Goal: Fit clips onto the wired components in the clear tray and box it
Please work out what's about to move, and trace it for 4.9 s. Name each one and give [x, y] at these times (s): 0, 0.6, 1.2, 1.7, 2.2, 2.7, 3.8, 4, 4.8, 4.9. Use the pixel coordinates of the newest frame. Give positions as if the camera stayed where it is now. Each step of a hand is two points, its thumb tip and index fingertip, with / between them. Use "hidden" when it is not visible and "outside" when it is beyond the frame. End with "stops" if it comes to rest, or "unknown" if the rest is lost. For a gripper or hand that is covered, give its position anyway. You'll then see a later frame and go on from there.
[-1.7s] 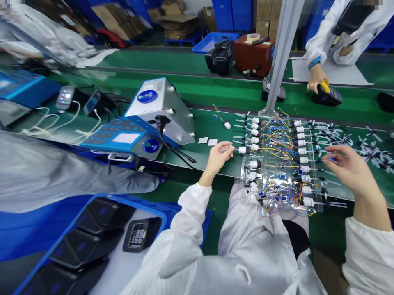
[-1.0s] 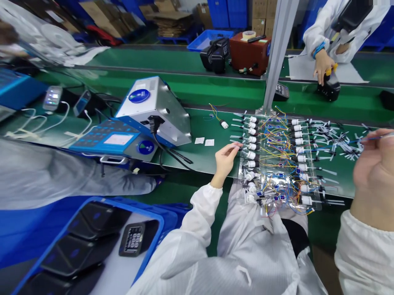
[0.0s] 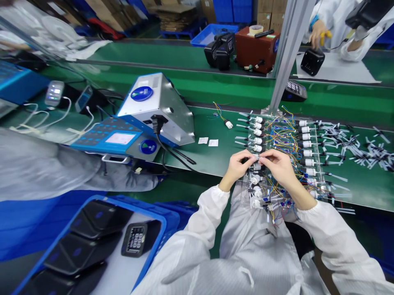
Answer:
left hand: [256, 159]/[255, 160] [255, 160]/[255, 160] [255, 159]/[255, 159] [255, 158]/[254, 160] [256, 159]/[255, 161] [257, 161]/[257, 159] [256, 164]/[256, 163] [256, 163]/[256, 163] [252, 148]/[248, 141] [253, 146]/[248, 139]
right hand: [259, 159]/[260, 158] [257, 159]/[258, 159] [260, 160]/[261, 160] [259, 161]/[260, 160] [257, 160]/[259, 161] [260, 160]/[260, 160] [258, 164]/[258, 164] [258, 164]/[260, 164] [281, 165]/[276, 155] [291, 163]/[287, 154]

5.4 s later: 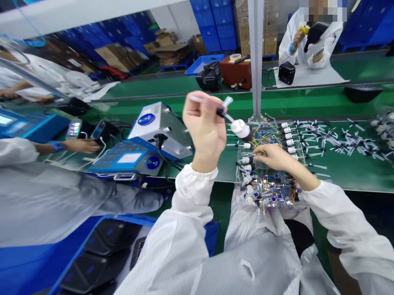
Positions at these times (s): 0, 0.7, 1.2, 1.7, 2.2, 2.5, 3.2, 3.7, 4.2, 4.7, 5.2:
white cylindrical pump with tubes and wires: [240, 129] [176, 127] [211, 107] [221, 133] [244, 151] [243, 149] hidden hidden hidden hidden hidden
left hand: [201, 98]/[207, 98] [88, 99]/[125, 102] [134, 42]/[142, 23] [191, 117]/[191, 126] [234, 148]/[231, 149] [233, 148]/[231, 149] [242, 153]/[243, 153] stops
right hand: [254, 157]/[254, 153] [270, 145]/[270, 150] [235, 167]/[239, 132] [323, 138]/[327, 135] [322, 120]/[330, 110] [301, 108]/[310, 100] [243, 151]/[244, 150] [243, 151]/[244, 151] stops

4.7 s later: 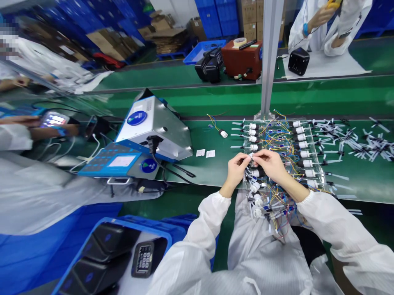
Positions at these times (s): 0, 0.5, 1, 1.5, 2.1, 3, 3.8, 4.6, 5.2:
white cylindrical pump with tubes and wires: [254, 147] [254, 147] [254, 147] [254, 147] [239, 129] [222, 131] [252, 133] [257, 136] hidden
left hand: [251, 158]/[250, 160] [251, 159]/[251, 159] [252, 160]/[252, 160] [229, 148]/[227, 144] [210, 107]/[219, 112] [186, 109]/[197, 114] [260, 137]/[259, 133] [266, 138]/[263, 142] [268, 141]/[270, 136]
right hand: [252, 158]/[252, 158] [253, 159]/[253, 158] [252, 160]/[254, 161] [255, 162]/[255, 160] [261, 151]/[260, 133] [265, 146]/[262, 141] [266, 137]/[269, 136] [276, 142]/[271, 146] [272, 136]/[271, 134]

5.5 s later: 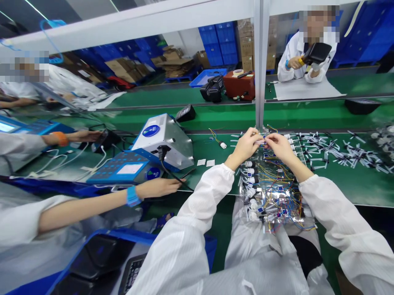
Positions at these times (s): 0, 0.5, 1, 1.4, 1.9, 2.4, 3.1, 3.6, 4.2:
white cylindrical pump with tubes and wires: hidden hidden hidden hidden [222, 157] [239, 159] [246, 154] [246, 154] hidden
left hand: [262, 141]/[263, 139] [241, 96]/[246, 98] [261, 107]/[257, 113] [261, 125]/[258, 130] [237, 167]/[240, 161] [235, 161]/[236, 158] [243, 150]/[244, 149] [246, 152]/[247, 153] [248, 154]/[249, 155]
right hand: [264, 139]/[265, 141] [266, 132]/[266, 132] [250, 128]/[253, 136] [262, 149]/[261, 134] [341, 105]/[344, 120] [310, 132]/[315, 136] [277, 135]/[283, 132] [254, 147]/[253, 144] [252, 152]/[252, 152]

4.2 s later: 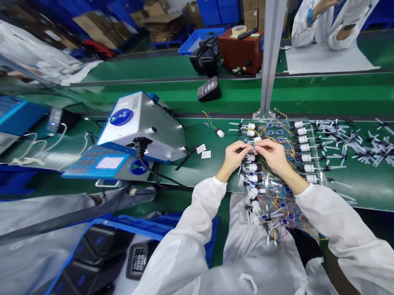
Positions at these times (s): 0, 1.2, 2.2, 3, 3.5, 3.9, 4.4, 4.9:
white cylindrical pump with tubes and wires: [257, 140] [257, 140] [257, 140] [257, 142] [256, 118] [228, 95] [200, 85] [214, 91]
left hand: [251, 148]/[252, 149] [251, 149]/[252, 149] [252, 152]/[251, 152] [252, 143]/[253, 145] [231, 78]/[239, 80] [163, 28]/[185, 42] [90, 41]/[112, 41] [148, 69]/[168, 63]
right hand: [256, 147]/[255, 147] [253, 149]/[253, 150] [252, 152]/[253, 153] [263, 165]/[260, 168] [269, 152]/[268, 135] [272, 135]/[270, 135] [270, 123]/[267, 123] [285, 114]/[281, 115]

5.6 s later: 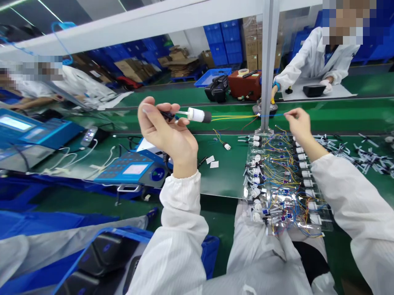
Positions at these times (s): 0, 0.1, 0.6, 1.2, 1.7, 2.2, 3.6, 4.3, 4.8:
white cylindrical pump with tubes and wires: [198, 116] [207, 116] [257, 146] [255, 149] [253, 148] hidden hidden hidden hidden
left hand: [142, 107]/[151, 100] [162, 111]/[168, 106] [247, 144]/[248, 145] [245, 146]/[243, 144] [251, 141]/[252, 142] [254, 146]/[254, 146] stops
right hand: [286, 115]/[286, 114] [299, 108]/[301, 108] [351, 120]/[362, 120] [329, 106]/[337, 105] [254, 142]/[259, 138] [255, 145]/[256, 143] [255, 146]/[255, 146] stops

